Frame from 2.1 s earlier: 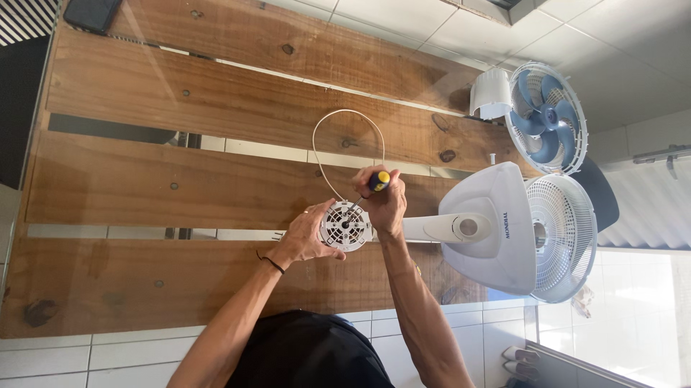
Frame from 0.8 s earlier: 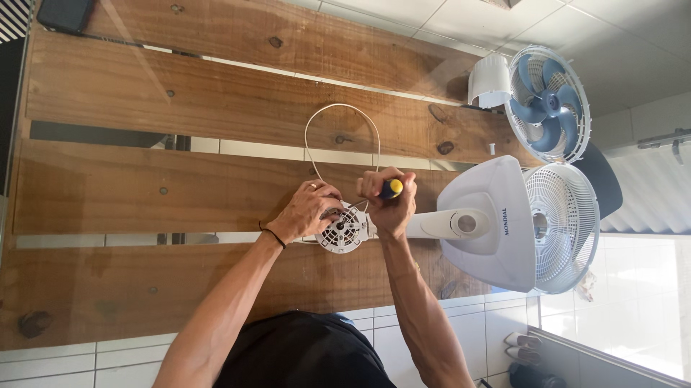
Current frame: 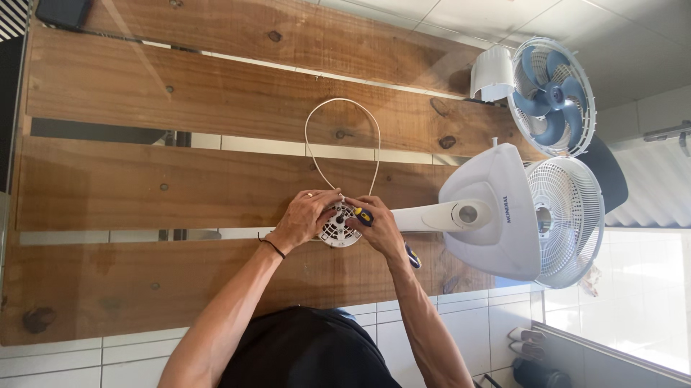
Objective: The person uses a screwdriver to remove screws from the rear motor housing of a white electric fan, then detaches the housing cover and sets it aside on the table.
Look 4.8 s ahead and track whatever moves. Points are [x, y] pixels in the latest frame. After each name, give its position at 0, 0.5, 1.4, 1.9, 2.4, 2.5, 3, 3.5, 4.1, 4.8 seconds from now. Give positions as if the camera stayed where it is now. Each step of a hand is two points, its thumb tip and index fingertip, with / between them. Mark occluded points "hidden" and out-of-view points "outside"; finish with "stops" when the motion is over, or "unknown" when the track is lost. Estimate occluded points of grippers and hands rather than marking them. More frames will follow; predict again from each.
long screwdriver with blue and yellow handle: [362, 216] [359, 221] [394, 200] [387, 184] [376, 182] [375, 182] [354, 185] [352, 185] [378, 193] [409, 206]
left hand: [335, 216]/[340, 198] [333, 213]/[340, 202] [331, 210]/[335, 200] [325, 213]/[341, 202] [320, 216]/[344, 206] [320, 216]/[343, 206] [327, 215]/[338, 206] [331, 215]/[337, 207] [334, 217]/[335, 207] [339, 229]/[347, 216]
right hand: [345, 224]/[346, 200] [344, 225]/[348, 202] [371, 196]/[385, 173] [381, 182]/[403, 167] [368, 176]/[387, 161] [368, 176]/[387, 161] [349, 188]/[354, 157] [351, 187]/[356, 159] [396, 190]/[402, 167] [434, 201]/[453, 184]

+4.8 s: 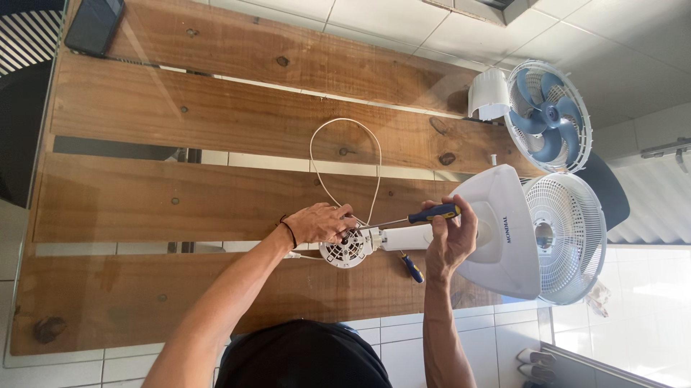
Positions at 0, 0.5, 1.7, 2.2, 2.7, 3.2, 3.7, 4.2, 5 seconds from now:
long screwdriver with blue and yellow handle: [412, 219] [417, 223] [404, 222] [403, 224] [404, 246] [401, 261] [391, 266] [382, 273] [406, 238]
small metal screw: hidden hidden hidden hidden hidden hidden hidden [340, 224] [325, 185]
left hand: [344, 242]/[352, 229] [341, 247]/[350, 231] [340, 281]/[339, 218] [342, 283]/[338, 218] [340, 236]/[345, 232] [337, 233]/[344, 230] [338, 234]/[343, 228] [337, 225]/[341, 222] [323, 181]/[324, 175]
right hand: [437, 215]/[455, 198] [445, 218]/[464, 204] [423, 216]/[444, 201] [424, 220]/[443, 205] [428, 257]/[442, 246] [422, 280]/[431, 280] [402, 280]/[407, 285] [383, 290]/[386, 297] [411, 253]/[425, 255]

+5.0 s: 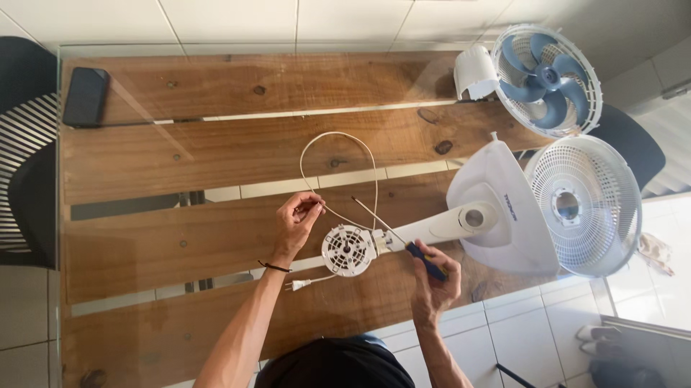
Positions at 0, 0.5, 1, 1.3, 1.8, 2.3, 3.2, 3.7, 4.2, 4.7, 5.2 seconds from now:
long screwdriver with blue and yellow handle: [409, 247] hidden hidden hidden hidden [390, 191] [390, 238] [388, 238] [390, 239] [389, 239] [374, 248]
small metal screw: [324, 207] [303, 137] [297, 116] [299, 112] [301, 120] stops
left hand: [319, 206]/[319, 199] [300, 138]/[300, 133] [293, 113]/[292, 112] [295, 112]/[294, 107] [295, 131]/[294, 127] [349, 292]/[332, 223] [374, 285]/[355, 236] [375, 289]/[344, 232] [375, 288]/[345, 232] [376, 288]/[345, 232] [375, 289]/[336, 230]
right hand: [417, 261]/[431, 261] [314, 133]/[308, 125] [307, 134]/[304, 118] [305, 136]/[302, 116] [313, 138]/[308, 113] [391, 196]/[406, 145] [386, 236]/[408, 200] [388, 235]/[409, 196] [389, 234]/[412, 196] [388, 234]/[411, 196] [372, 254]/[374, 221]

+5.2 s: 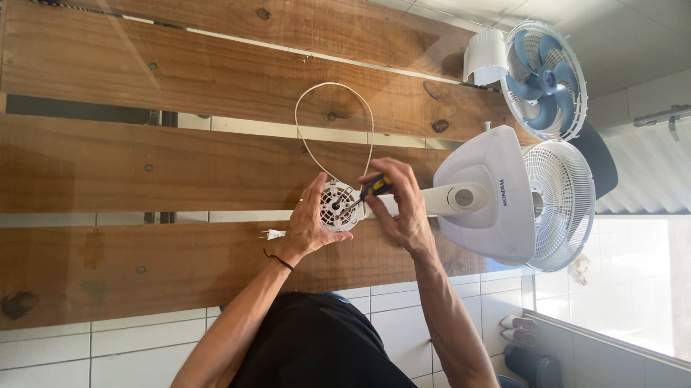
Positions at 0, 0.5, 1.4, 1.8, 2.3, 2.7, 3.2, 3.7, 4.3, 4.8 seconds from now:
long screwdriver with blue and yellow handle: [368, 191] [358, 201] [356, 195] [364, 199] [365, 200] [367, 203] [365, 203] [357, 206] stops
right hand: [364, 198]/[375, 162] [344, 214]/[351, 186] [367, 195]/[359, 174] [371, 197]/[373, 178] [366, 205]/[371, 180] [383, 204]/[369, 186] [383, 203]/[364, 186] [367, 209]/[355, 190] [360, 213]/[354, 191] [368, 214]/[352, 197]

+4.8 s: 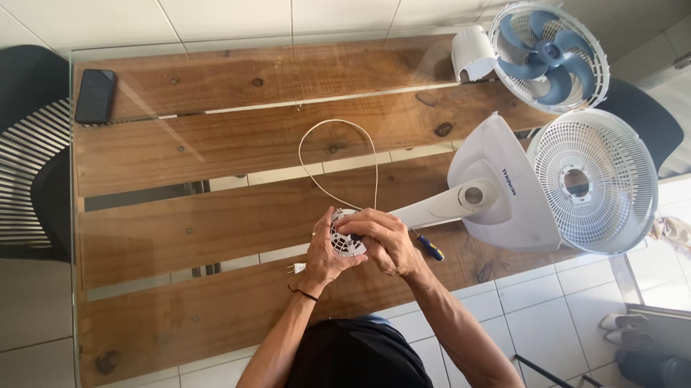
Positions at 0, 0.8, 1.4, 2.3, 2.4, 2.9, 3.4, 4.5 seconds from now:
long screwdriver with blue and yellow handle: [355, 234] [364, 225] [359, 229] [357, 240] [360, 238] [360, 239] [356, 244] [365, 248]
right hand: [367, 239]/[344, 227] [357, 231]/[356, 212] [361, 235]/[353, 216] [360, 243]/[352, 227] [352, 245]/[354, 225] [372, 238]/[353, 229] [363, 246]/[348, 232] [370, 254]/[349, 243]

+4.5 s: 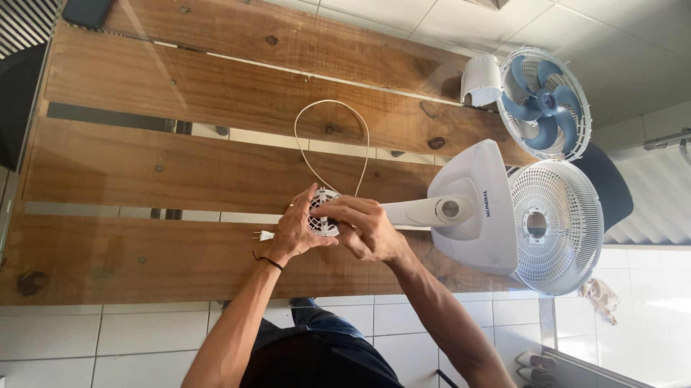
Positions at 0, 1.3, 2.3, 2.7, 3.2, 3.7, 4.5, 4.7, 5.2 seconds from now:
long screwdriver with blue and yellow handle: [333, 220] [321, 219] [331, 217] [361, 213] [367, 252] [356, 229] [359, 232] [356, 228] [379, 245]
round white slotted motor housing cover: [325, 212] [320, 207] [320, 206] [320, 207] [319, 207] [321, 204] [322, 186] [325, 183] [321, 178]
left hand: [335, 246]/[312, 184] [329, 239]/[306, 180] [331, 241]/[303, 176] [329, 239]/[301, 181] [327, 238]/[302, 178] [329, 236]/[299, 175] [334, 220]/[297, 151] stops
right hand: [336, 227]/[317, 211] [324, 230]/[311, 210] [348, 227]/[328, 208] [366, 217]/[353, 200] [323, 218]/[325, 212] [337, 217]/[343, 204] [333, 209]/[335, 198] [328, 204]/[330, 191] [325, 198]/[328, 190]

